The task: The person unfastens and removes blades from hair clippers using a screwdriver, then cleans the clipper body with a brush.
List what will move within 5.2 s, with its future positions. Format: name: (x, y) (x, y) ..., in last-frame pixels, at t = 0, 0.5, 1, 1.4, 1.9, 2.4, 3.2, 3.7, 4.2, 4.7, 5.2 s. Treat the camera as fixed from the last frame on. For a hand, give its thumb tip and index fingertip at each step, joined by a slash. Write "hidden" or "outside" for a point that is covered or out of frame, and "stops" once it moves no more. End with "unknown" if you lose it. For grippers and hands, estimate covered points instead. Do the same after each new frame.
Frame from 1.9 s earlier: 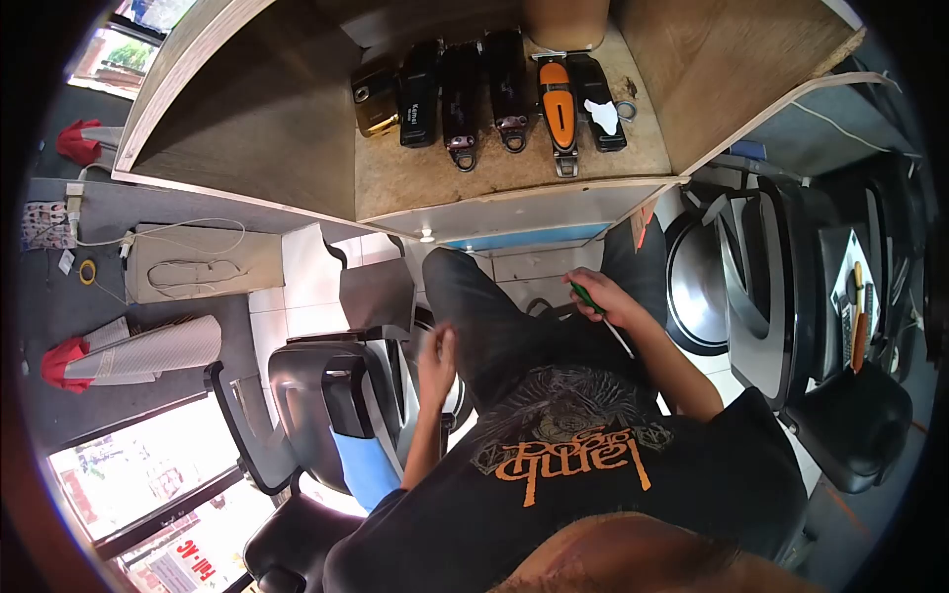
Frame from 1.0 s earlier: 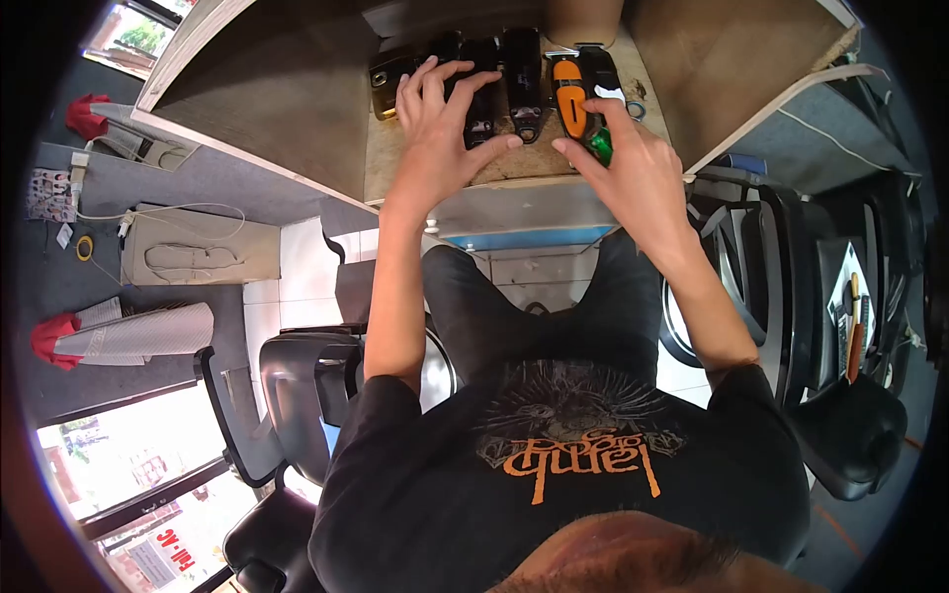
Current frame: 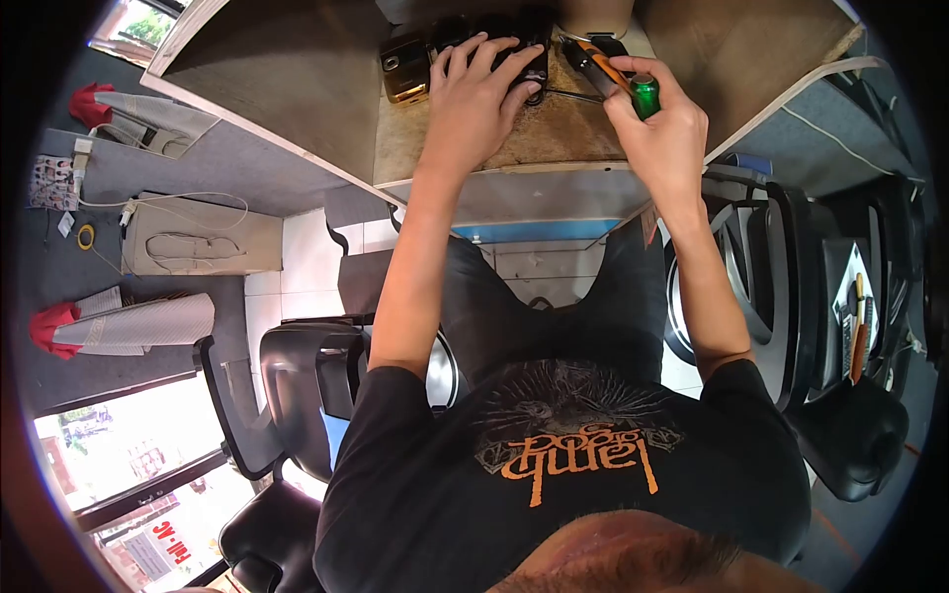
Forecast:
green-handled screwdriver: (638, 95) (684, 199) (583, 286) (654, 253) hidden hidden hidden hidden (727, 235) (671, 208) (541, 102)
orange and silver hair trimmer: (598, 68) (612, 152) (546, 200) (519, 190) (475, 183) (514, 175) (525, 190) (531, 191) (624, 267) (572, 218) (500, 147)
dark hair clipper with hanging loop: (494, 33) (495, 45) (497, 59) stops
left hand: (535, 86)/(538, 50) (520, 70)/(517, 31) (546, 184)/(558, 167) (556, 177)/(539, 151) (524, 170)/(501, 134) (564, 173)/(537, 140) (572, 191)/(547, 157) (584, 197)/(550, 160) (666, 289)/(652, 231) (625, 240)/(598, 191) (543, 141)/(524, 128)
right hand: (619, 89)/(624, 63) (651, 183)/(649, 169) (553, 273)/(573, 246) (616, 241)/(628, 218) unknown

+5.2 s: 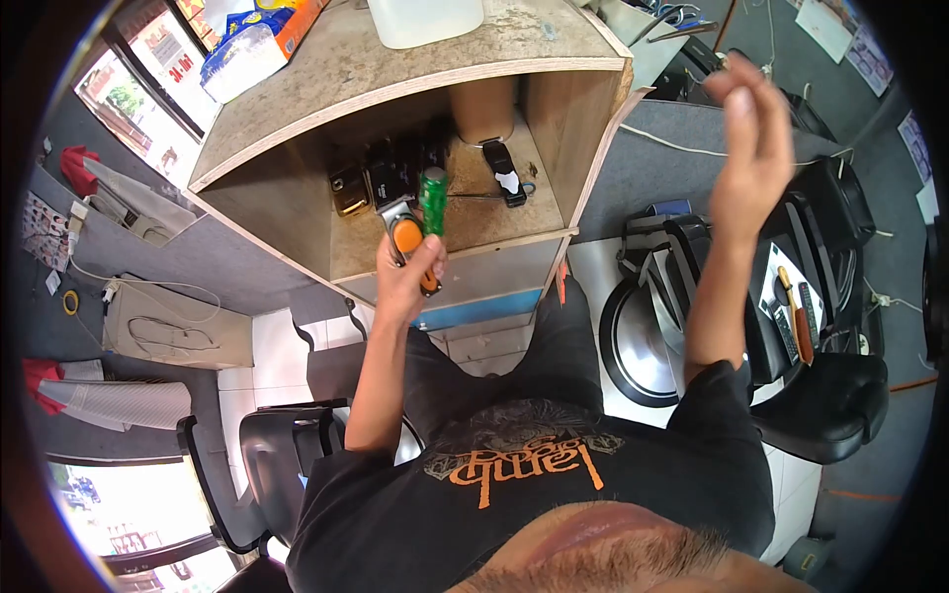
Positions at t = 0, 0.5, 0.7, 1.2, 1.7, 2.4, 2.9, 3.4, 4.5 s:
green-handled screwdriver: (433, 211) (409, 189) (411, 190) (411, 190) (417, 188) (420, 183) (410, 182) (397, 197) (426, 154)
orange and silver hair trimmer: (411, 246) (398, 228) (399, 227) (400, 230) (404, 228) (402, 228) (397, 228) (392, 248) (426, 208)
wooden brush: (799, 322) (799, 322) (799, 322) (799, 322) (793, 302) (805, 294) (604, 283) (456, 182) (494, 191)
left hand: (435, 238)/(425, 230) (408, 216)/(411, 217) (410, 217)/(412, 218) (409, 216)/(411, 219) (415, 215)/(417, 215) (416, 211)/(418, 218) (408, 207)/(409, 216) (403, 225)/(407, 231) (434, 179)/(434, 182)
right hand: (734, 92)/(730, 62) outside outside (770, 32)/(755, 19) (811, 299)/(816, 298) (806, 309)/(817, 310) (590, 326)/(614, 289) (480, 199)/(486, 167) (489, 210)/(504, 188)

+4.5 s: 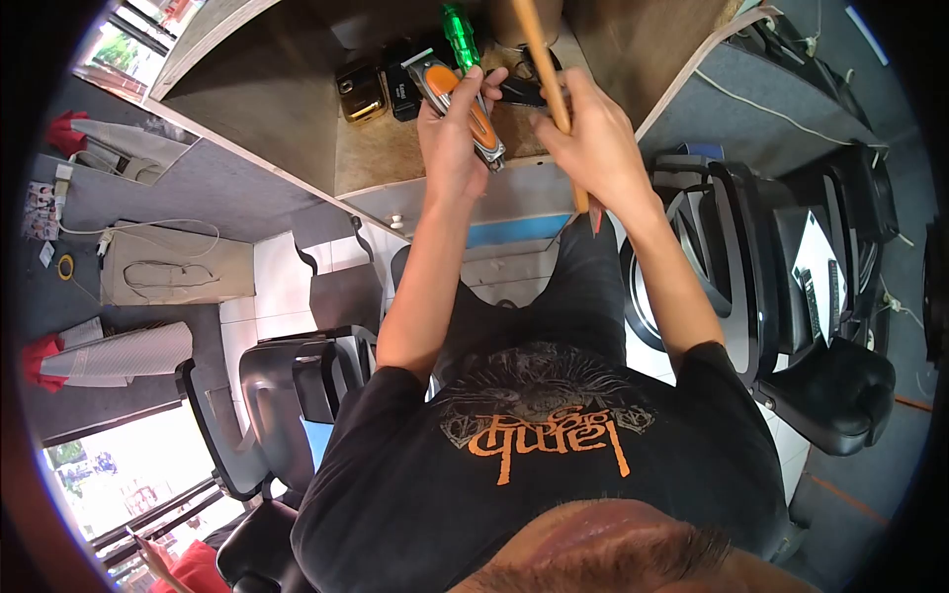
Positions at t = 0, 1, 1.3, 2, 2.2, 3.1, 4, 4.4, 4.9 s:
green-handled screwdriver: (464, 44) (395, 76) (394, 76) (398, 75) (421, 70) (569, 106) (568, 119) stops
orange and silver hair trimmer: (460, 108) (396, 134) (398, 134) (400, 136) (405, 129) (435, 123) (436, 134) stops
wooden brush: (552, 92) (485, 63) (516, 68) (518, 92) (507, 109) (502, 75) stops
left hand: (473, 74)/(471, 78) (406, 100)/(409, 105) (408, 101)/(410, 106) (408, 103)/(413, 108) (426, 100)/(430, 108) (418, 80)/(458, 82) (422, 82)/(469, 103) stops
right hand: (540, 116)/(560, 91) (490, 82)/(502, 46) (444, 31)/outside (472, 45)/(497, 22) (444, 34)/(481, 2) (593, 108)/(605, 100) (578, 126)/(599, 116) stops

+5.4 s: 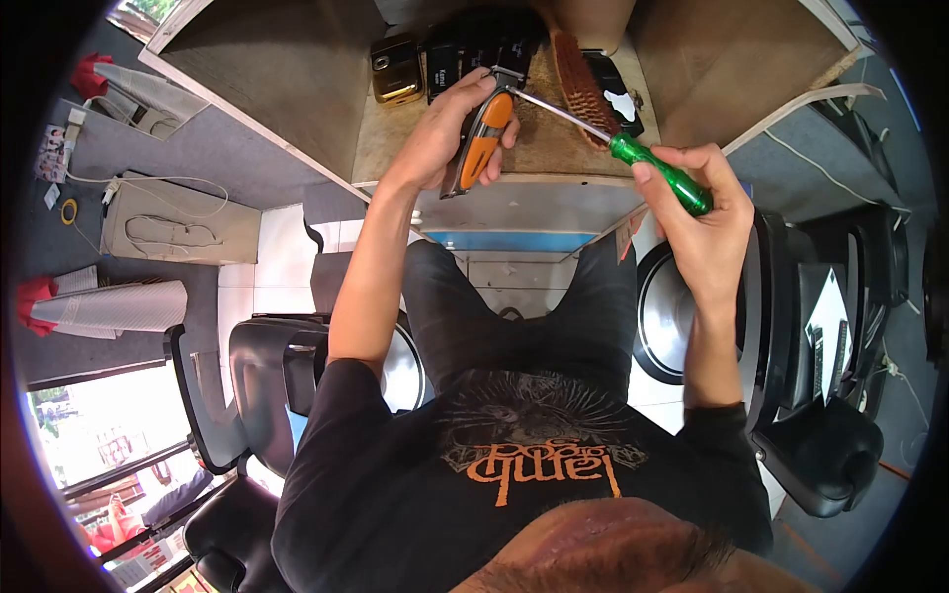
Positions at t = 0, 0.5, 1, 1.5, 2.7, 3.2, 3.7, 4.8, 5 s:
green-handled screwdriver: (635, 154) (628, 155) (623, 145) (621, 140) (590, 137) (539, 95) (534, 102) stops
orange and silver hair trimmer: (483, 136) (486, 140) (486, 140) (466, 127) (491, 139) (479, 127) stops
left hand: (485, 78)/(512, 96) (499, 78)/(527, 101) (499, 77)/(525, 99) (461, 61)/(509, 91) (460, 75)/(528, 87) (448, 74)/(510, 75) (438, 73)/(493, 76) stops
right hand: (643, 171)/(658, 151) (632, 160)/(594, 139) (641, 172)/(586, 122) (604, 153)/(597, 124) (570, 135)/(565, 119) (524, 98)/(530, 82) (523, 110)/(532, 83) stops

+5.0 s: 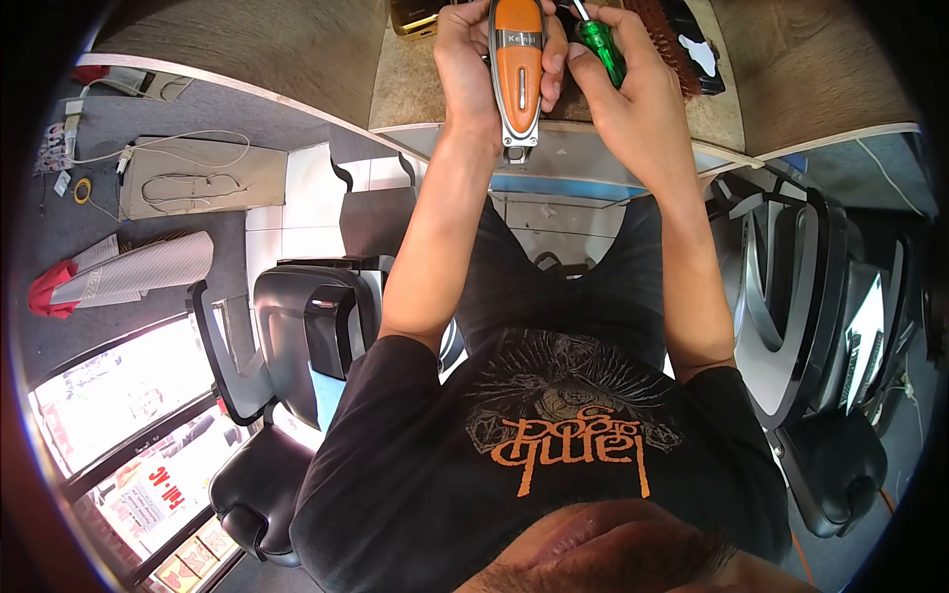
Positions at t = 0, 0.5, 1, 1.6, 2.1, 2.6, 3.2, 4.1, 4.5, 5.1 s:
green-handled screwdriver: (596, 39) (596, 39) (594, 37) (595, 38) (595, 38) (595, 39) (595, 39) (613, 43) (642, 200) (673, 255)
orange and silver hair trimmer: (516, 67) (517, 66) (518, 66) (518, 68) (519, 68) (515, 60) (508, 66) (506, 62) (582, 106) (665, 185)
left hand: outside/(546, 7) outside/(547, 6) (475, 0)/(552, 7) outside/(555, 8) outside/(556, 8) outside/(562, 13) outside/(555, 23) outside/(548, 19) (517, 22)/(599, 44) (660, 113)/(696, 126)
right hand: (585, 49)/(596, 17) (585, 52)/(598, 18) (579, 51)/(587, 18) (577, 51)/(587, 18) (580, 51)/(588, 18) (578, 51)/(590, 21) (576, 51)/(588, 24) (580, 40)/(603, 24) (587, 197)/(638, 145) (627, 246)/(654, 236)

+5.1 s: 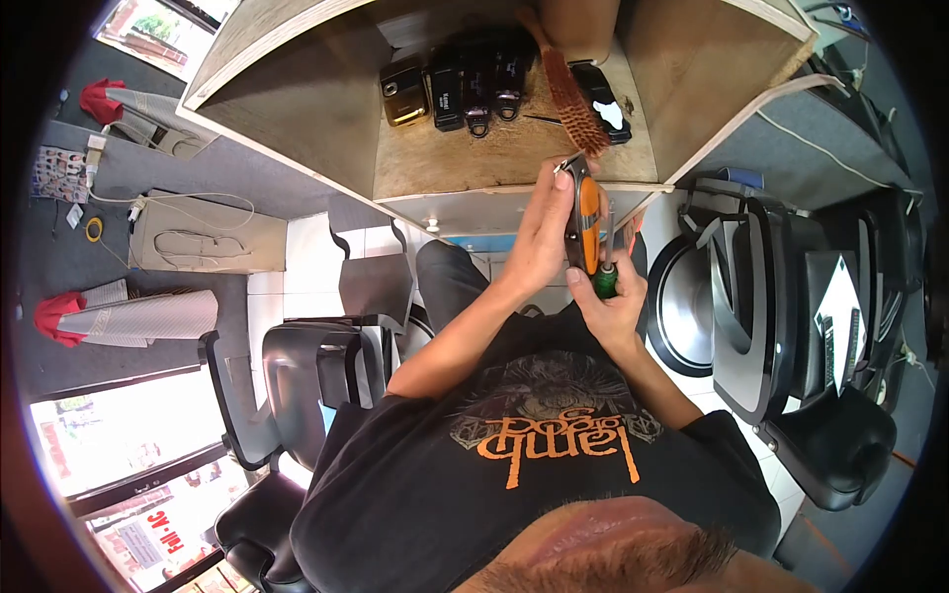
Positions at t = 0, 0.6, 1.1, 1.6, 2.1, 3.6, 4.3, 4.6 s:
green-handled screwdriver: (605, 271) (640, 274) (644, 267) (632, 261) (623, 258) (611, 235) (617, 231) (607, 208)
orange and silver hair trimmer: (583, 218) (622, 210) (617, 198) (603, 204) (604, 200) (503, 168) (515, 179) (549, 204)
left hand: (558, 169)/(597, 171) (619, 218)/(616, 196) (627, 221)/(617, 196) (604, 217)/(598, 189) (612, 232)/(596, 193) (512, 163)/(507, 142) (532, 186)/(534, 154) (557, 209)/(567, 172)
right hand: (567, 270)/(588, 260) (602, 265)/(626, 261) (609, 257)/(630, 247) (603, 256)/(603, 249) (600, 256)/(595, 242) (603, 239)/(607, 207) (591, 236)/(592, 205) (576, 207)/(575, 186)

